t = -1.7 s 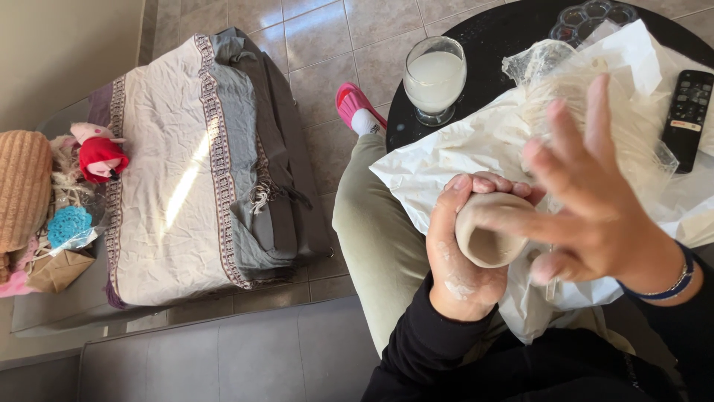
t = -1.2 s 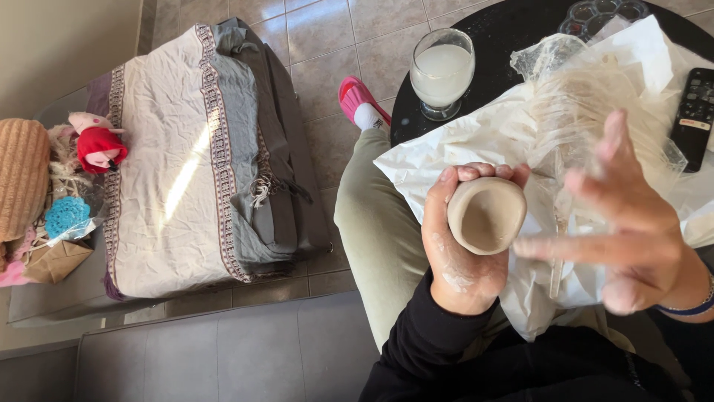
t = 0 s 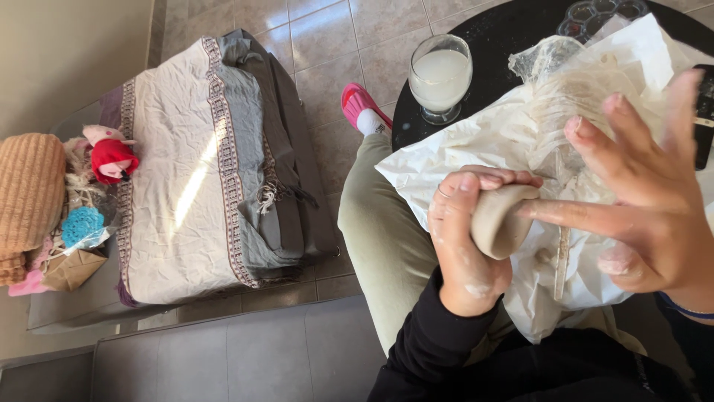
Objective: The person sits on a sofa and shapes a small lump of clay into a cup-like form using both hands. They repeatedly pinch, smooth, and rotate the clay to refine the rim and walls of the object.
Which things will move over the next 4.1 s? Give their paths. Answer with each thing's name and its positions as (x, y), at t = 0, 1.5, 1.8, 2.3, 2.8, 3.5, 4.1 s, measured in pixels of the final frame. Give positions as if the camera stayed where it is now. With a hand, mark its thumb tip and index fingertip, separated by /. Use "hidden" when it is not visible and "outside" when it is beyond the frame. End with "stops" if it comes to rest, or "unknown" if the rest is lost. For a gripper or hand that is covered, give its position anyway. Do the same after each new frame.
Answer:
small beige clay cup: (502, 221) (525, 225) (513, 221) (478, 217) (489, 226) (521, 231) (496, 225)
left hand: (467, 181)/(495, 187) (503, 181)/(528, 203) (489, 176)/(510, 191) (436, 182)/(462, 188) (444, 184)/(471, 196) (506, 195)/(523, 207) (459, 200)/(483, 205)
right hand: (611, 258)/(529, 200) (602, 275)/(545, 209) (543, 304)/(539, 206) (502, 314)/(487, 237) (565, 280)/(514, 216) (591, 274)/(552, 217) (519, 341)/(502, 253)

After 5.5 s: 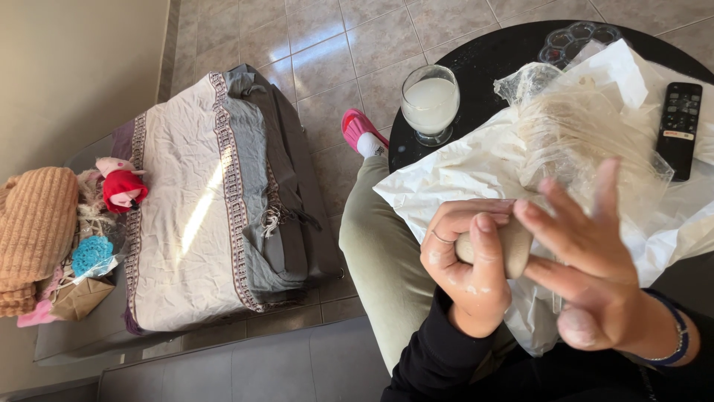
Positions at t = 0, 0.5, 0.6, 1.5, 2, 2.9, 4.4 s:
small beige clay cup: (502, 246) (470, 253) (467, 245) (513, 240) (493, 240) (509, 244) (494, 250)
left hand: (487, 214)/(497, 223) (427, 235)/(454, 237) (419, 216)/(446, 221) (482, 197)/(504, 208) (459, 192)/(475, 202) (471, 203)/(493, 216) (457, 213)/(487, 230)
right hand: (588, 318)/(502, 266) (547, 300)/(480, 266) (551, 291)/(475, 256) (573, 271)/(529, 224) (594, 324)/(519, 254) (563, 299)/(537, 248) (580, 292)/(518, 249)

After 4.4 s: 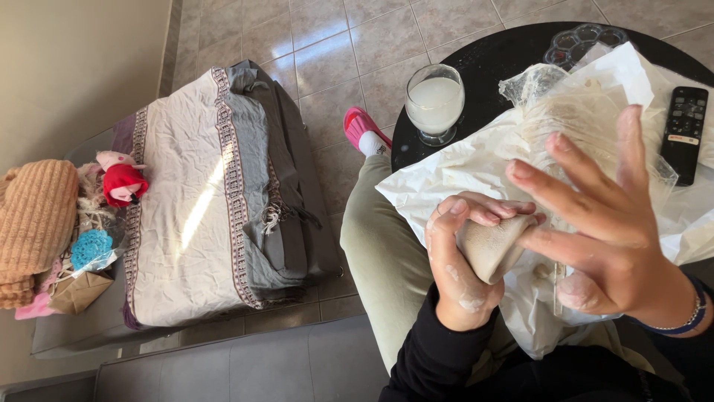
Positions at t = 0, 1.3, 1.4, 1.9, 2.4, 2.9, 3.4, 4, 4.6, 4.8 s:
small beige clay cup: (493, 246) (491, 243) (495, 244) (464, 260) (474, 199) (507, 234) (579, 261) (535, 209) (536, 245) (564, 261)
left hand: (456, 209)/(486, 226) (452, 204)/(482, 222) (458, 206)/(488, 224) (417, 233)/(450, 240) (429, 199)/(446, 163) (426, 196)/(489, 157) (597, 308)/(556, 184) (553, 206)/(513, 171) (565, 226)/(518, 209) (597, 250)/(561, 222)
right hand: (578, 288)/(517, 245) (576, 289)/(509, 232) (584, 304)/(517, 233) (547, 361)/(484, 278) (505, 280)/(507, 207) (476, 274)/(507, 186) (595, 299)/(570, 211) (585, 313)/(544, 234) (633, 301)/(549, 244) (697, 298)/(572, 236)

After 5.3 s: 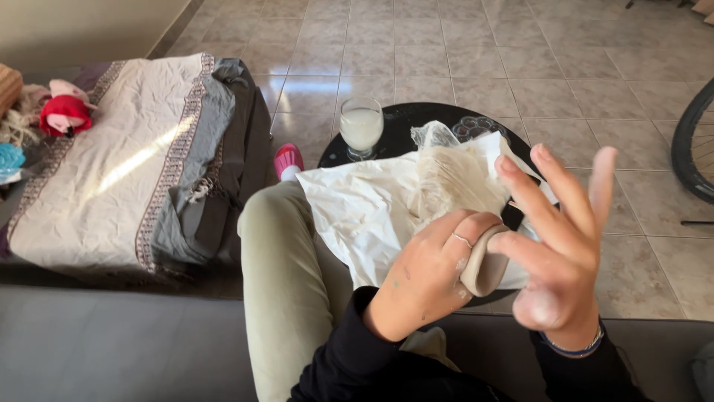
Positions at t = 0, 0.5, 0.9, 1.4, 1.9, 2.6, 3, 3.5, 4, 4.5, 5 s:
small beige clay cup: (484, 260) (497, 302) (529, 329) (525, 309) (500, 308) (504, 308) (516, 322) (546, 336) (539, 327) (519, 329) (538, 333)
left hand: (486, 268)/(495, 225) (527, 299)/(497, 264) (559, 325)/(536, 295) (528, 312)/(531, 272) (519, 296)/(504, 272) (521, 302)/(512, 273) (535, 308)/(526, 286) (555, 329)/(575, 300) (547, 319)/(560, 282) (539, 318)/(531, 296) (565, 333)/(551, 298)
right hand: (540, 299)/(498, 239) outside/(494, 310) outside/(541, 313) outside/(531, 314) outside/(498, 316) outside/(504, 322) outside/(524, 312) outside/(549, 316) outside/(532, 334) outside/(527, 347) outside/(594, 336)

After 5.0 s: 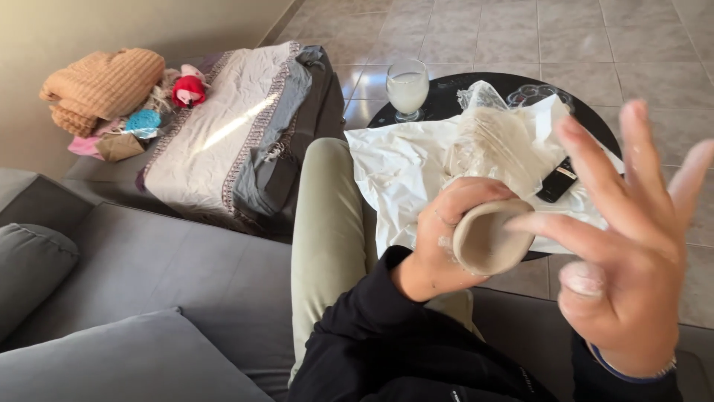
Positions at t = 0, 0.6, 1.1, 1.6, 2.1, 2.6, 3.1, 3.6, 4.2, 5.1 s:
small beige clay cup: (493, 237) (491, 212) (469, 223) (493, 243) (498, 238) (467, 239) (493, 268) (520, 294) (510, 270) (508, 168)
left hand: (527, 244)/(500, 197) (513, 224)/(501, 185) (509, 230)/(463, 181) (523, 252)/(507, 202) (516, 244)/(511, 192) (501, 220)/(473, 185) (532, 273)/(514, 222) (532, 318)/(549, 264) (526, 294)/(543, 232) (514, 203)/(492, 133)
right hand: (576, 248)/(514, 210) (438, 301)/(495, 236) (536, 321)/(481, 230) (609, 325)/(513, 220) (460, 318)/(516, 221) (498, 369)/(479, 238) (602, 378)/(510, 238) (604, 381)/(537, 250) (657, 305)/(551, 274) (536, 168)/(511, 122)

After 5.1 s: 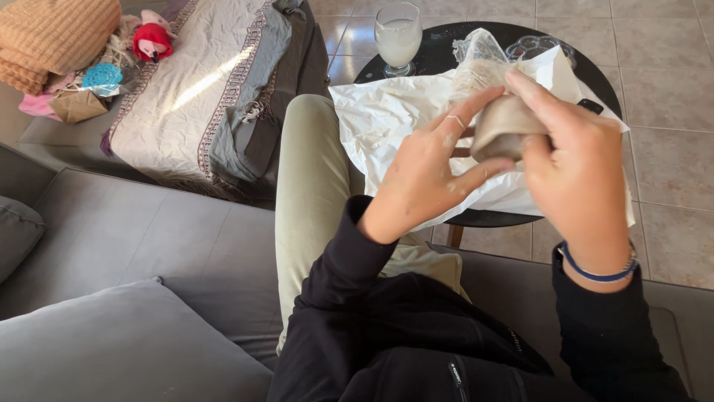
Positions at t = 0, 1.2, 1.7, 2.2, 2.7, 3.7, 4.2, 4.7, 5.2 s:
small beige clay cup: (508, 130) (499, 115) (501, 128) (523, 184) (490, 215) (594, 244) (523, 237) (532, 218) (541, 230)
left hand: (512, 169)/(492, 90) (484, 146)/(484, 78) (471, 135)/(490, 76) (478, 200)/(519, 123) (487, 202)/(483, 189) (524, 280)/(551, 200) (520, 263)/(546, 209) (548, 238)/(549, 181) (559, 219)/(559, 179)
right hand: (538, 129)/(514, 76) (510, 121)/(510, 73) (522, 145)/(550, 33) (481, 203)/(545, 112) (462, 229)/(487, 169) (535, 293)/(637, 204) (500, 289)/(529, 172) (566, 292)/(558, 159) (537, 210)/(555, 169)

